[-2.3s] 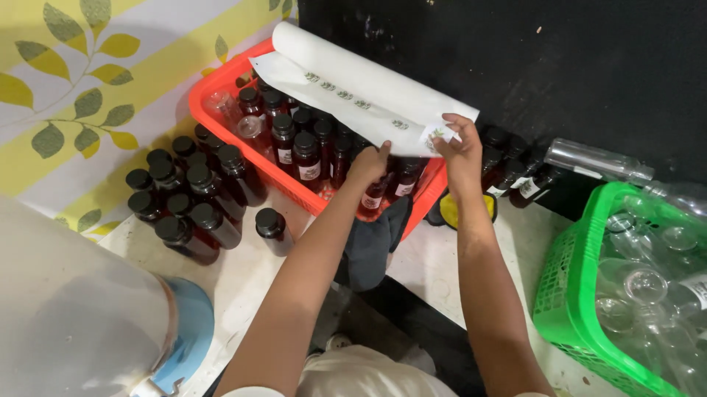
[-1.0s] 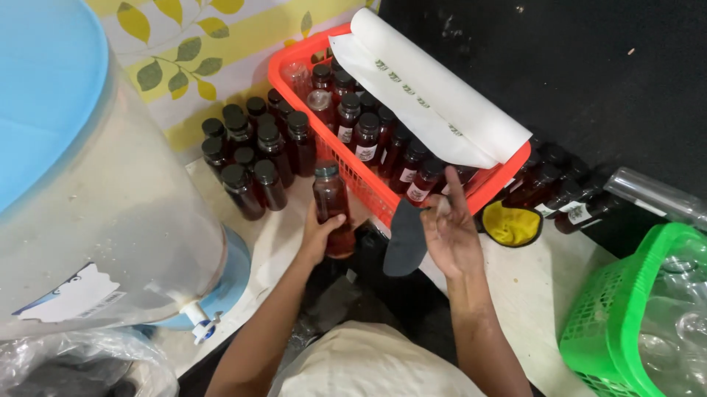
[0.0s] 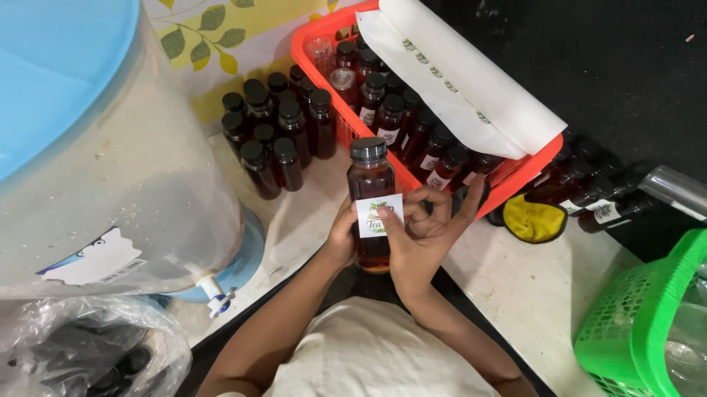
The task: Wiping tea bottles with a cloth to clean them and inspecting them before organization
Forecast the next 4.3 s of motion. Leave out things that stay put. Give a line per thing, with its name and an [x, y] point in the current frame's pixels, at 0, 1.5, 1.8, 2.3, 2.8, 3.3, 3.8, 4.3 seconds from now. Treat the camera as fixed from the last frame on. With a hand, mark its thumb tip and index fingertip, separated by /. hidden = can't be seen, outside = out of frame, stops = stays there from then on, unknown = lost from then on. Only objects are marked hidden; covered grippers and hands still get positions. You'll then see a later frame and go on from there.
tea bottle with black cap: [372, 206] [362, 213] [360, 215] [356, 214] [364, 219] [373, 215] [374, 211] [385, 215]
white tea label sticker: [380, 215] [371, 219] [368, 225] [360, 220] [362, 219] [377, 216] [377, 217] [388, 213]
left hand: [357, 204]/[374, 189] [337, 203]/[368, 188] [331, 206]/[364, 188] [319, 212]/[364, 204] [324, 201]/[374, 202] [326, 194]/[382, 185] [334, 183]/[397, 184] [389, 233]/[388, 178]
right hand: [381, 208]/[483, 186] [370, 213]/[467, 181] [364, 215]/[454, 170] [390, 255]/[390, 214] [359, 273]/[382, 197] [348, 261]/[359, 201] [333, 283]/[345, 230] [391, 229]/[411, 186]

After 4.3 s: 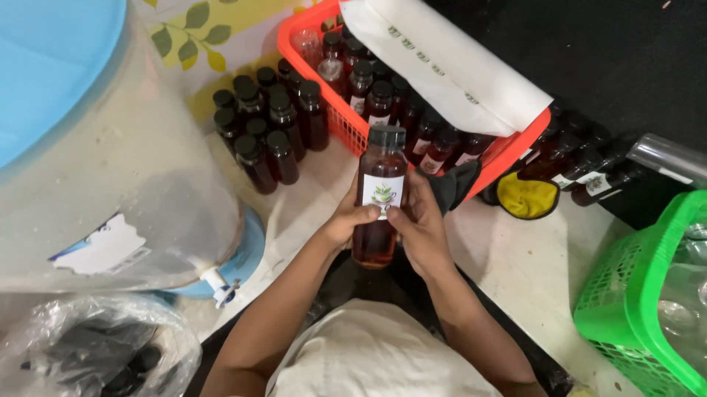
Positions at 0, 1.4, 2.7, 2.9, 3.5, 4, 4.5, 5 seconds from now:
tea bottle with black cap: [380, 197] [370, 192] [401, 119] [402, 119] [414, 113] [400, 118] [418, 120] [422, 108]
white tea label sticker: [382, 195] [374, 187] [409, 129] [405, 130] [401, 130] [398, 131] [416, 129] [416, 130]
dark grey cloth: [451, 187] [432, 201] [456, 199] [488, 136] [399, 145] [383, 162] [402, 167] [408, 139]
left hand: [384, 214]/[380, 161] [358, 184]/[383, 177] [402, 121]/[401, 90] [395, 119]/[394, 88] [395, 111]/[402, 96] [423, 92]/[422, 98] [447, 76]/[450, 89] [442, 78]/[445, 90]
right hand: [386, 210]/[403, 167] [437, 193]/[455, 182] [496, 177]/[491, 167] [537, 115]/[528, 110] [387, 133]/[419, 96] [376, 158]/[408, 118] [398, 166]/[421, 142] [390, 127]/[430, 81]

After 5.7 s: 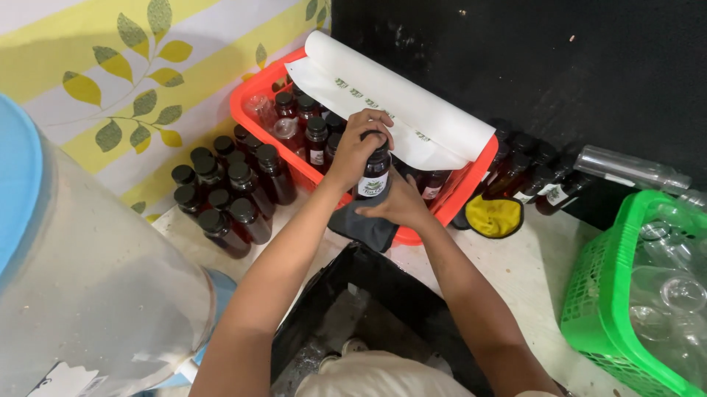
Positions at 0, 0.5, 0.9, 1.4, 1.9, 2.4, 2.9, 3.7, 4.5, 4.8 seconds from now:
tea bottle with black cap: [373, 174] [377, 161] [373, 178] [374, 168] [378, 170] [381, 173] [375, 156] [373, 172] stops
dark grey cloth: [363, 224] [371, 201] [366, 226] [370, 206] [362, 209] [367, 220] [368, 207] [366, 220] [360, 225] [363, 216]
left hand: [386, 137]/[393, 148] [385, 140]/[393, 148] [382, 145]/[390, 154] [383, 147]/[392, 153] [384, 140]/[395, 148] [390, 135]/[397, 146] [386, 119]/[394, 108] [382, 137]/[390, 148] stops
right hand: [355, 213]/[373, 164] [360, 186]/[366, 149] [356, 225]/[367, 181] [352, 196]/[384, 134] [364, 195]/[372, 162] [363, 210]/[373, 172] [347, 180]/[390, 116] [353, 210]/[389, 151] [355, 218]/[369, 196] [349, 195]/[390, 144]

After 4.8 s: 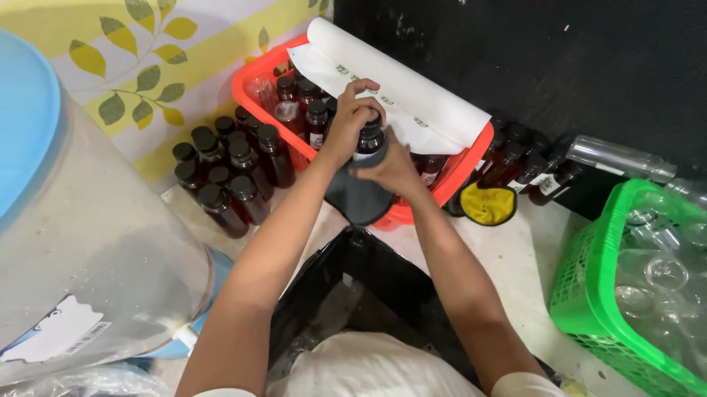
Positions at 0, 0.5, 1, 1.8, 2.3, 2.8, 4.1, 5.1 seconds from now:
tea bottle with black cap: [369, 147] [366, 153] [364, 140] [364, 139] [362, 145] [361, 135] [358, 145] [357, 148]
dark grey cloth: [358, 194] [354, 209] [357, 183] [352, 182] [351, 194] [352, 176] [347, 191] [348, 195]
left hand: [377, 114]/[384, 124] [374, 115]/[378, 129] [367, 109]/[377, 124] [367, 106]/[377, 123] [363, 107]/[376, 122] [363, 105]/[376, 119] [361, 102]/[374, 119] [357, 109]/[372, 123]
right hand: [345, 172]/[385, 125] [346, 198]/[352, 177] [348, 163]/[353, 126] [343, 163]/[356, 124] [345, 178]/[346, 156] [345, 157]/[349, 118] [340, 177]/[342, 161] [348, 186]/[343, 162]

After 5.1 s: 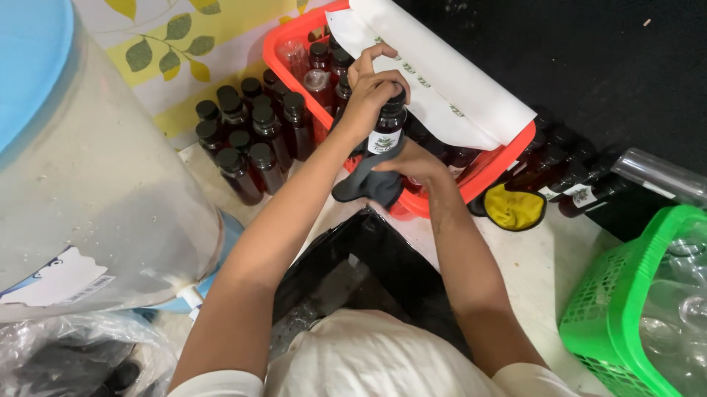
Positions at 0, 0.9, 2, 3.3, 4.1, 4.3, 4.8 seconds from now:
dark grey cloth: [369, 179] [369, 171] [371, 178] [372, 166] [371, 165] [370, 178] [373, 165]
left hand: [394, 87]/[407, 105] [415, 107]/[421, 102] [414, 104]/[413, 107] [408, 112]/[406, 112] [405, 110]/[404, 111] [405, 112]/[406, 112] [410, 107]/[419, 104]
right hand: [370, 170]/[368, 143] [365, 153]/[406, 105] [366, 160]/[399, 123] [369, 147]/[371, 123] [366, 143]/[370, 116] [368, 160]/[370, 146] [367, 144]/[401, 86]

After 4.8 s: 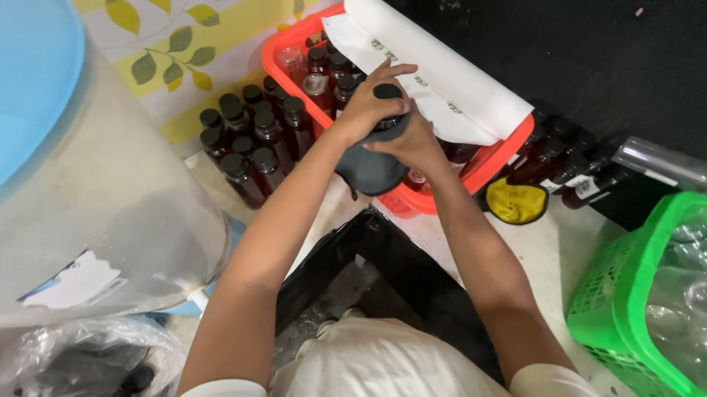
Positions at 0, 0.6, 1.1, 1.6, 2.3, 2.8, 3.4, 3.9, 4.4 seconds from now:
dark grey cloth: [371, 164] [367, 180] [368, 157] [363, 179] [369, 169] [371, 192] [367, 164] [365, 179] [368, 162]
right hand: [364, 144]/[395, 86] [360, 169]/[373, 146] [358, 142]/[383, 85] [362, 172]/[385, 134] [358, 152]/[401, 110] [366, 185]/[382, 143] [361, 147]/[393, 102] [358, 170]/[387, 125] [377, 151]/[367, 122]

